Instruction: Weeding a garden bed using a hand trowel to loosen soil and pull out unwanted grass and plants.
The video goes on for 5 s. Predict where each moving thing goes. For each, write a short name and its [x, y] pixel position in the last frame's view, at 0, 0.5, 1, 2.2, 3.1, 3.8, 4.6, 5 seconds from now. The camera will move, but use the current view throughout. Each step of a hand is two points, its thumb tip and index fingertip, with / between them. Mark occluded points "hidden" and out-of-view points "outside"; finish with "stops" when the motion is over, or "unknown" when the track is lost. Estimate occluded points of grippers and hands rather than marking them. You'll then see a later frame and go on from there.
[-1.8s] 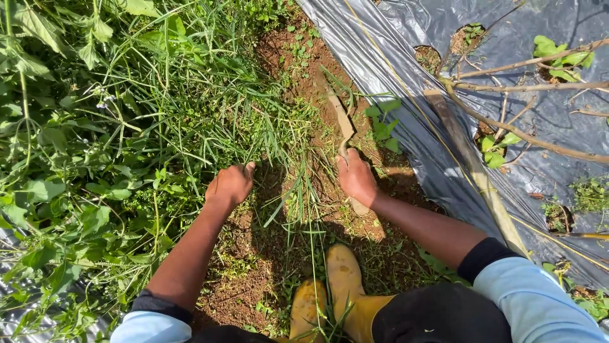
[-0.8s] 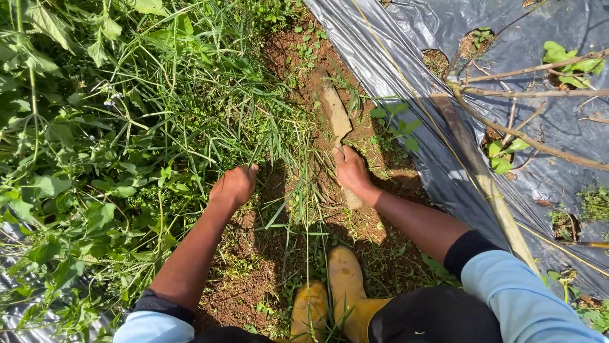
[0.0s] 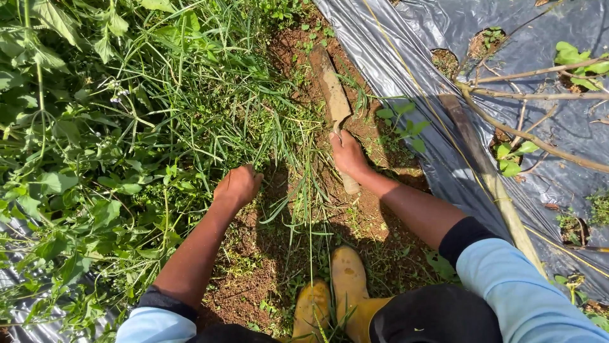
wide-bladed hand trowel: [339, 111] [324, 123] [332, 103] [325, 126] [327, 129] [327, 132] [332, 114] [327, 115]
left hand: [264, 181]/[253, 185] [261, 182]/[253, 186] [260, 185]/[252, 188] [259, 181]/[251, 186] [253, 178]/[241, 191] [240, 173]/[235, 167] [258, 184]/[250, 190] [254, 176]/[248, 192]
right hand: [331, 134]/[332, 144] [322, 142]/[327, 146] [331, 128]/[329, 138] [325, 145]/[330, 152] [325, 150]/[329, 157] [320, 156]/[326, 159] [334, 134]/[333, 139] [328, 136]/[328, 148]

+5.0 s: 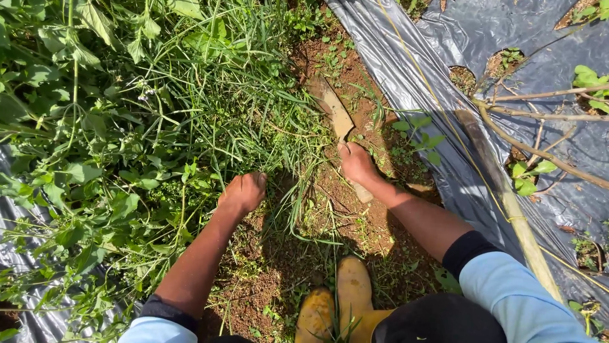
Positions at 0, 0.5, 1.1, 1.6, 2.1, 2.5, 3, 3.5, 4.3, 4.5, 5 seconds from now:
wide-bladed hand trowel: [342, 128] [345, 128] [342, 137] [336, 158] [363, 149] [360, 135] [358, 98] [353, 107] [355, 113] [340, 117] [339, 127]
left hand: [267, 182]/[260, 198] [265, 183]/[255, 199] [265, 185]/[256, 199] [261, 187]/[256, 203] [260, 187]/[257, 201] [262, 187]/[257, 202] [262, 189]/[255, 204] [261, 189]/[256, 202] [261, 194]/[254, 208] stops
right hand: [342, 148]/[340, 159] [339, 148]/[338, 159] [336, 158]/[335, 170] [341, 171]/[342, 187] [356, 171]/[354, 180] [352, 157]/[350, 161] [345, 126]/[345, 131] [343, 129]/[343, 137] [344, 135]/[342, 143] [334, 136]/[334, 150] [333, 149]/[335, 154]

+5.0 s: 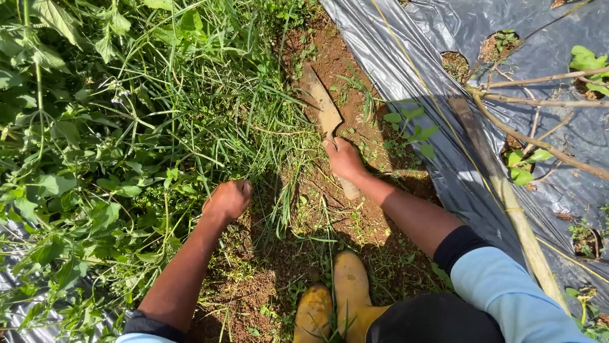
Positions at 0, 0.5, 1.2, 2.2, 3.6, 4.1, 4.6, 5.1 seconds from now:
wide-bladed hand trowel: [329, 122] [325, 125] [337, 137] [339, 151] [386, 168] [363, 182] [373, 181] [376, 198]
right hand: [324, 145]/[327, 150] [328, 143]/[328, 152] [335, 156]/[337, 168] [340, 173]/[342, 182] [373, 194]/[376, 194] [365, 202]/[366, 206] [365, 203]/[376, 202] [390, 218]/[384, 225]

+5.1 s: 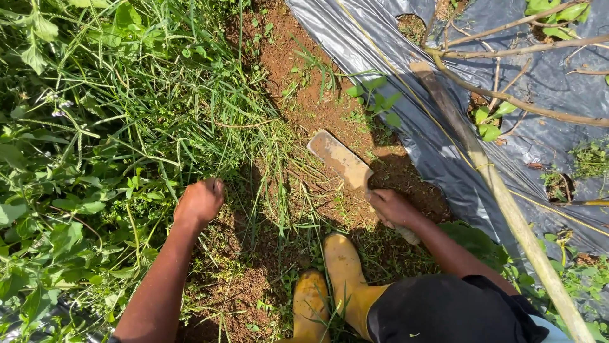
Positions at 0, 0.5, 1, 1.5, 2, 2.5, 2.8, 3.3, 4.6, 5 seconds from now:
wide-bladed hand trowel: [355, 176] [359, 175] [358, 179] [356, 184] [366, 167] [367, 171] [348, 189] [334, 192] stops
broad-leaved weed with grass blades: [360, 89] [360, 89] [360, 89] [360, 89] [360, 89] [360, 89] [360, 89] [360, 89] [309, 49] [334, 63]
left hand: [222, 188]/[220, 205] [226, 187]/[219, 206] [227, 189]/[219, 207] [227, 186]/[219, 206] [227, 189]/[219, 207] [225, 190]/[221, 205] [222, 189]/[215, 200] [337, 140]/[324, 119] [307, 88]/[290, 72] [313, 91]/[307, 91]
right hand: [371, 194]/[366, 203] [370, 200]/[365, 210] [374, 200]/[376, 215] [371, 204]/[377, 221] [375, 192]/[370, 208] [372, 198]/[367, 211] [362, 210]/[360, 211] [351, 216]/[353, 214] [366, 223]/[364, 219] [366, 223]/[366, 217]

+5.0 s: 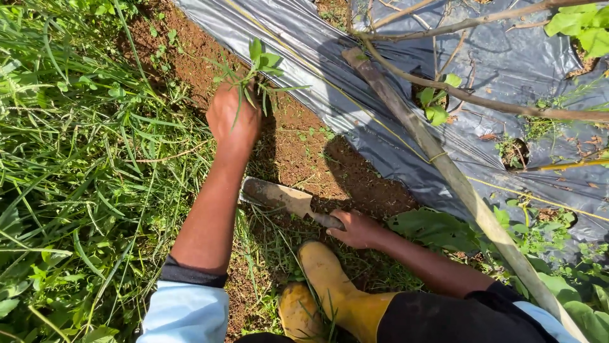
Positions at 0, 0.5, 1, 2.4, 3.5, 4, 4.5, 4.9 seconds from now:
wide-bladed hand trowel: [294, 202] [296, 201] [314, 143] [272, 107] [275, 141] [268, 157] [273, 176] [285, 169]
broad-leaved weed with grass blades: [255, 69] [228, 78] [206, 100] [152, 132] [104, 250] outside stops
left hand: [247, 97]/[240, 98] [236, 93]/[238, 109] [226, 114]/[229, 142] [197, 138]/[208, 154] [180, 210]/[180, 220] [169, 219]/[131, 198] [159, 218]/[159, 221] [150, 220]/[165, 231]
right hand: [334, 227]/[334, 218] [334, 226]/[332, 224] [314, 189]/[318, 190] [276, 145]/[273, 166] [279, 160]/[278, 174] [285, 172]/[285, 178] [287, 194]/[295, 210] [304, 201]/[303, 188]

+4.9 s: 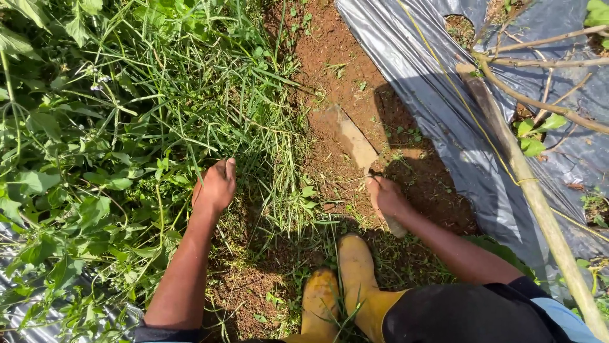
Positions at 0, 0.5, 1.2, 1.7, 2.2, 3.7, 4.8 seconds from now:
wide-bladed hand trowel: [364, 157] [342, 120] [341, 157] [315, 153] [329, 124] [322, 159] [313, 189]
left hand: [234, 163]/[237, 179] [234, 163]/[239, 178] [208, 152]/[212, 165] [207, 155]/[213, 167] [203, 152]/[209, 164] [195, 151]/[200, 159] [203, 153]/[206, 164]
right hand: [374, 190]/[372, 181] [350, 140]/[351, 151] [362, 187]/[365, 181] [334, 183]/[336, 173] [344, 162]/[346, 154] [354, 187]/[354, 182] [350, 202]/[346, 201]

